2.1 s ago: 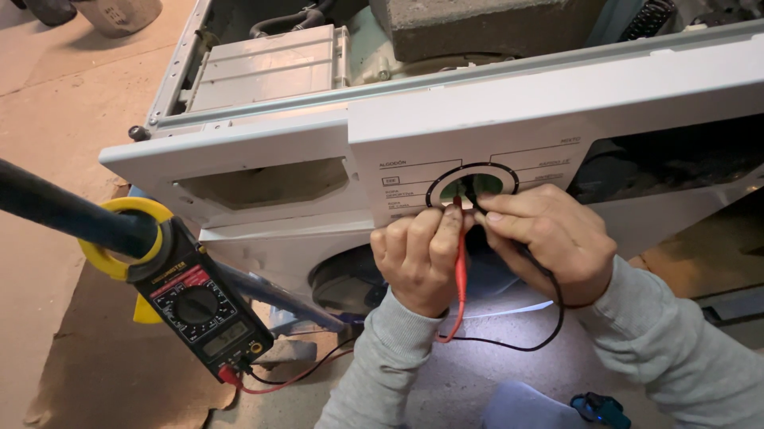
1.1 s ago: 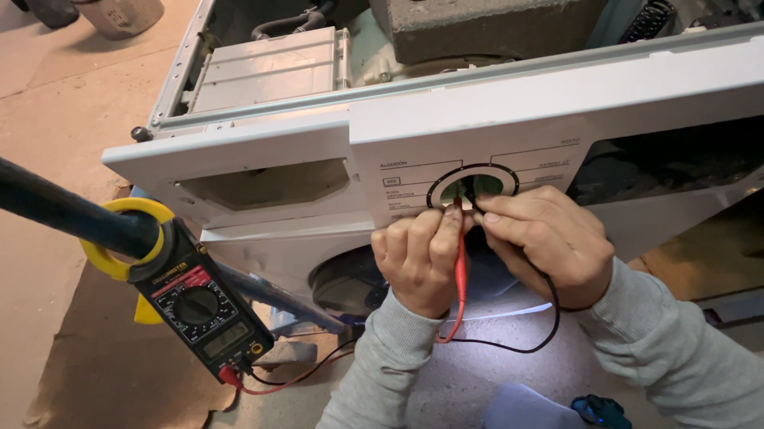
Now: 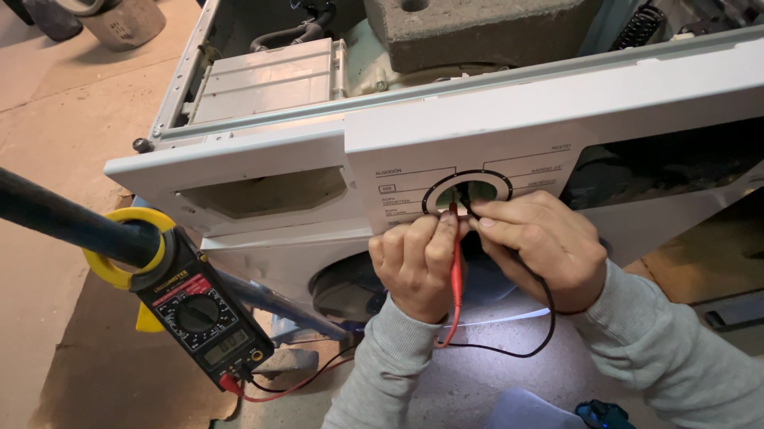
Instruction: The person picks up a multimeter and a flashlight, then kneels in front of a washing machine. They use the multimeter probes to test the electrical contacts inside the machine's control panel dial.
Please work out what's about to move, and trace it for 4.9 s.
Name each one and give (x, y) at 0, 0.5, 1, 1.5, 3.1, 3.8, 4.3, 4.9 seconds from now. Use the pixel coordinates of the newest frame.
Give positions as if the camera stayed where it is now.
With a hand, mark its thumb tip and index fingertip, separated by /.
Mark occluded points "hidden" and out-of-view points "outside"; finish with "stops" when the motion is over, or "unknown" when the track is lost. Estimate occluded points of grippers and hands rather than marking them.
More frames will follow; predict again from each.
black multimeter probe: (501, 241) (516, 245) stops
right hand: (481, 229)/(491, 220) (487, 230)/(508, 221) (484, 234)/(504, 226) stops

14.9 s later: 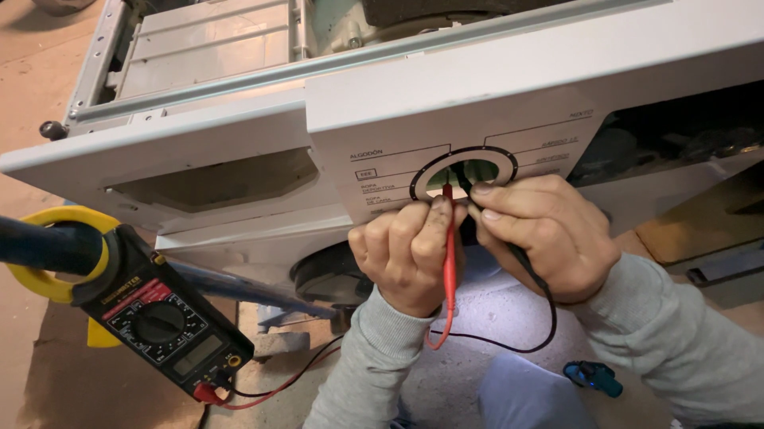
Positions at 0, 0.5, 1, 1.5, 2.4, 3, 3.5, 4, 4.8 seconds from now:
red multimeter probe: (450, 245) (449, 245) (443, 249) (434, 254) (438, 253) (437, 252) (438, 252) (440, 251) (446, 244)
left hand: (459, 203)/(444, 205) (461, 203)/(443, 203) (459, 207)/(442, 208) (449, 213)/(432, 218) (454, 211)/(433, 215) (454, 210)/(433, 213) (454, 208)/(433, 214) (457, 210)/(437, 211) (462, 204)/(445, 203)

